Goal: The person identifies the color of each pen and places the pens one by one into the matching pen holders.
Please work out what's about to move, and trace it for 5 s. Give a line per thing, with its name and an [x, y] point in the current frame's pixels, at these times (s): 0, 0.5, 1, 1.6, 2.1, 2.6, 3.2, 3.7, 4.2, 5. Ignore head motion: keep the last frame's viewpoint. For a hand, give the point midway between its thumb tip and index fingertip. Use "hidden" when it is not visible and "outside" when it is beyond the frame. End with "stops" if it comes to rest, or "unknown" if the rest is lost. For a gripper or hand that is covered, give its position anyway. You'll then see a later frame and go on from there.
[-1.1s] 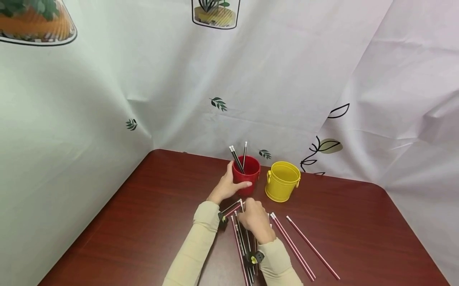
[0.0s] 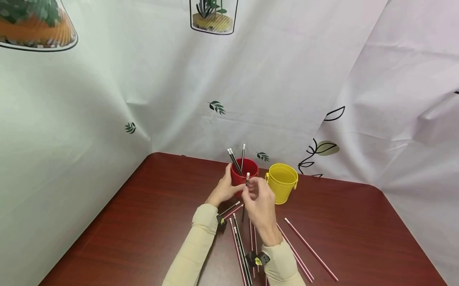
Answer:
black pencil with white eraser: [245, 200] [245, 198] [253, 179] [257, 154] [250, 163] [245, 173] [242, 173] [236, 165] stops
right hand: [244, 187] [244, 186] [253, 165] [257, 140] [249, 150] [244, 165] [241, 170] [246, 181] [238, 209] [235, 228]

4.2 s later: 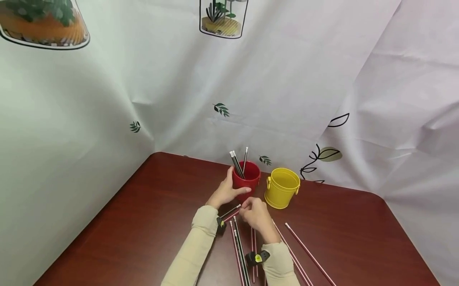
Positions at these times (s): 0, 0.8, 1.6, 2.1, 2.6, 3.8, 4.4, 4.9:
black pencil with white eraser: [241, 248] [241, 248] [242, 243] [245, 230] [245, 215] [247, 201] [252, 189] [256, 160]
right hand: [239, 211] [236, 231] [235, 226] [241, 212] [245, 195] [246, 189] [253, 176] [256, 149]

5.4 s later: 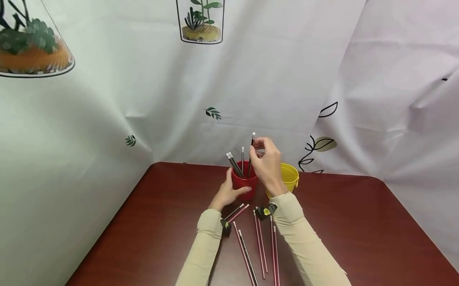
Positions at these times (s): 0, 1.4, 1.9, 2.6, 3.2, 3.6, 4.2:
black pencil with white eraser: [251, 157] [244, 175] [244, 176] [240, 166] stops
right hand: [249, 145] [244, 168] [243, 171] [248, 175] [247, 196] [244, 222] [243, 238]

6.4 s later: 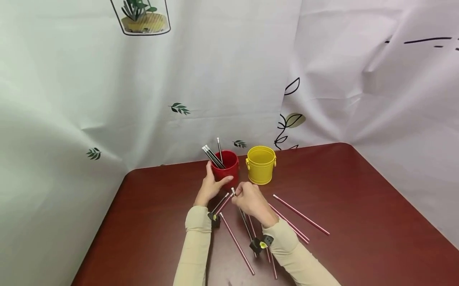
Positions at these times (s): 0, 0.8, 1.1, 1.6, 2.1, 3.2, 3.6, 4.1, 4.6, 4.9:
black pencil with white eraser: [245, 223] [240, 214] [239, 210] [237, 202] [234, 196] [231, 189] [228, 171] [225, 149] [225, 151] [223, 156]
right hand: [232, 200] [229, 191] [228, 189] [228, 184] [227, 182] [225, 175] [222, 156] [219, 133] [219, 135] [217, 141]

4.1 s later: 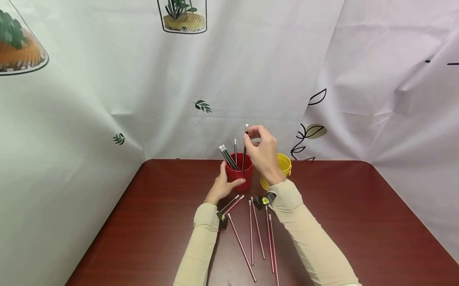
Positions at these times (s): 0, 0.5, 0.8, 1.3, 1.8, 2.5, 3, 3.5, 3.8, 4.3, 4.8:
black pencil with white eraser: [245, 150] [244, 153] [241, 157] [239, 164] [238, 167] [236, 168] [231, 159] [231, 159] [231, 159] hidden hidden
right hand: [243, 134] [242, 136] [239, 141] [238, 151] [235, 159] [235, 164] [243, 175] [234, 199] [228, 206] [230, 209] [229, 211]

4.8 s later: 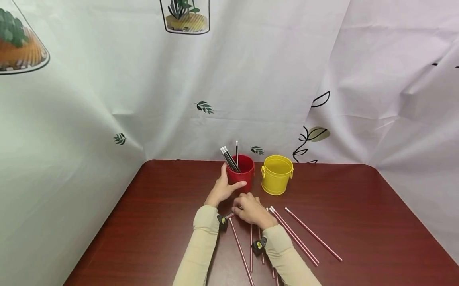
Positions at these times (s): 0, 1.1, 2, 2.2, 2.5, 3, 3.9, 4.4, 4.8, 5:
black pencil with white eraser: [222, 214] [219, 212] [231, 199] [239, 197] [245, 196] [244, 195] [244, 194] [246, 183] [243, 170] [244, 161]
right hand: [230, 213] [230, 212] [239, 192] [240, 189] [241, 184] [239, 185] [239, 183] [241, 170] [238, 154] [238, 147]

